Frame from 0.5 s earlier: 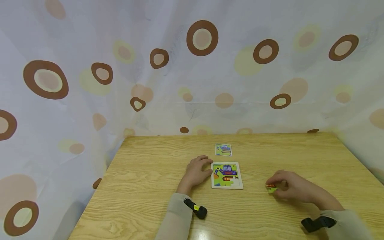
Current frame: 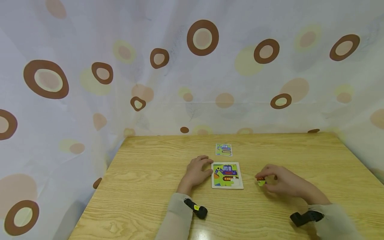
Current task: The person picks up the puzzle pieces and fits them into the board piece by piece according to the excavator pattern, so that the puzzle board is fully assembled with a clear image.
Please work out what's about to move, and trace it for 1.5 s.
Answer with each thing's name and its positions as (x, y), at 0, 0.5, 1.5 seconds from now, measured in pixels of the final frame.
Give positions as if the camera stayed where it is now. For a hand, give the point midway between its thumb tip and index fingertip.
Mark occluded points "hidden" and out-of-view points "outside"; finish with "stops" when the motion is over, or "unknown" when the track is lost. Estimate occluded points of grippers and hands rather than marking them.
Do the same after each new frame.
green and red puzzle piece: (260, 181) (247, 176) hidden
right hand: (259, 180) (247, 175) unknown

